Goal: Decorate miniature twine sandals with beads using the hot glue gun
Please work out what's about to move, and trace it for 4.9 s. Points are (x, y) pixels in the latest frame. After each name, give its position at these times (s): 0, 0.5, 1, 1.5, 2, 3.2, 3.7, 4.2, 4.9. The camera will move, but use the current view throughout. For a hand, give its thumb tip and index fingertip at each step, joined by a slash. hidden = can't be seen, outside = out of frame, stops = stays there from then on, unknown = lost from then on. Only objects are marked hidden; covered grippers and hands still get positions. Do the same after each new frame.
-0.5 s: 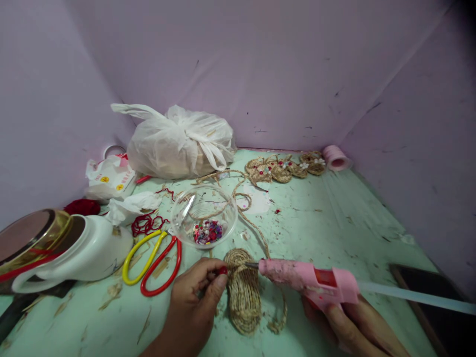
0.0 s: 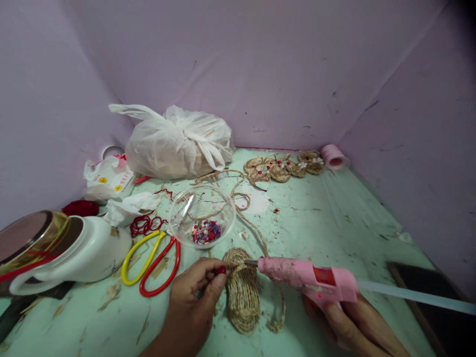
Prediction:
pink hot glue gun: hidden (332, 269) (316, 233) stops
red bead: (221, 270) (221, 270) (221, 273) (228, 290) (233, 290) (240, 265) (240, 264) (244, 263) (246, 260)
left hand: (223, 277)/(227, 270) (225, 275)/(227, 269) (224, 276)/(227, 270) (224, 292)/(234, 303) (234, 293)/(237, 317) (218, 277)/(230, 270) (217, 275)/(230, 269) (222, 272)/(229, 268) (223, 273)/(231, 269)

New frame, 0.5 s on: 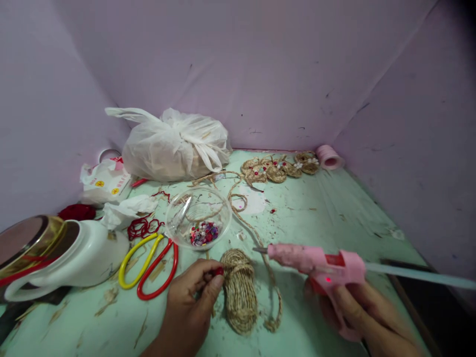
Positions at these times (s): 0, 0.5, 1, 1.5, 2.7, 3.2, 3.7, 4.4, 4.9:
pink hot glue gun: (327, 268) (312, 232) stops
red bead: (219, 271) (218, 275) (224, 291) (229, 291) (237, 266) (237, 265) (241, 263) (243, 261) (245, 259)
left hand: (222, 276)/(224, 270) (221, 277)/(224, 271) (221, 292)/(231, 304) (231, 293)/(234, 317) (215, 278)/(228, 271) (215, 276)/(227, 270) (220, 273)/(227, 269) (220, 274)/(229, 270) (224, 277)/(225, 269)
right hand: (331, 281)/(320, 294) (331, 256)/(327, 243) (237, 289)/(216, 291) (239, 295)/(221, 294) (250, 267)/(233, 260) (258, 258)/(237, 246) (247, 266)/(239, 262) (243, 263)/(233, 262) (254, 266)/(250, 267)

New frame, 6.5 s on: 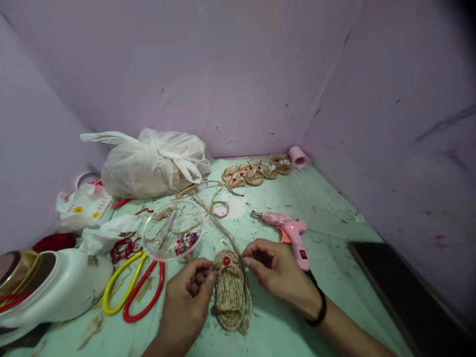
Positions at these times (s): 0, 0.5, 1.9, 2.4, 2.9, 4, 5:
miniature twine sandal: (229, 291) (228, 291) (227, 293) (228, 292) (227, 292) (226, 273) (216, 275)
red bead: (226, 261) (226, 261) (226, 261) (226, 261) (226, 261) (238, 247) (237, 271)
left hand: (214, 273)/(213, 271) (153, 263)/(144, 259) (212, 325)/(228, 307) (213, 320)/(224, 314) (210, 294)/(213, 311) (211, 288)/(213, 276) (210, 282)/(202, 271)
right hand: (243, 261)/(242, 264) (254, 242)/(257, 249) (279, 280)/(265, 284) (256, 314)/(254, 316) (254, 290)/(255, 300) (236, 283)/(236, 295) (295, 248)/(298, 255)

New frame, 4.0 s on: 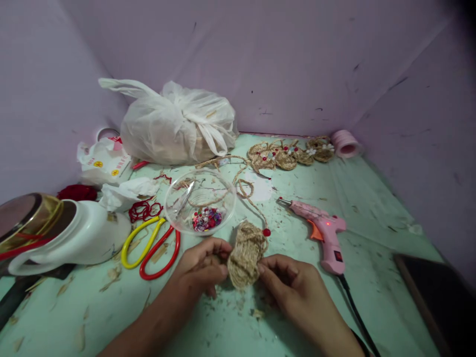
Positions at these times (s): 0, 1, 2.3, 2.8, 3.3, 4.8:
pink hot glue gun: (321, 223) (321, 222) hidden hidden hidden (319, 275)
miniature twine sandal: (246, 256) (237, 257) (225, 261) (225, 261) (225, 261) hidden
red bead: (266, 233) (262, 257) (243, 248) stops
left hand: (230, 268)/(232, 256) (230, 263)/(220, 248) (222, 277)/(226, 311) (188, 272)/(194, 265) (187, 276)/(192, 270) (224, 257)/(221, 241)
right hand: (255, 268)/(253, 279) (329, 245)/(330, 254) unknown

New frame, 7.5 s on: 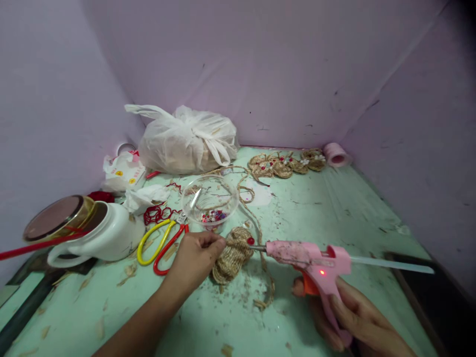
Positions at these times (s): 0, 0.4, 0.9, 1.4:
pink hot glue gun: hidden (308, 262) (300, 266) (304, 265)
left hand: (229, 241)/(228, 249) (220, 241)/(221, 241) (242, 259)/(245, 250) (233, 251)/(237, 256)

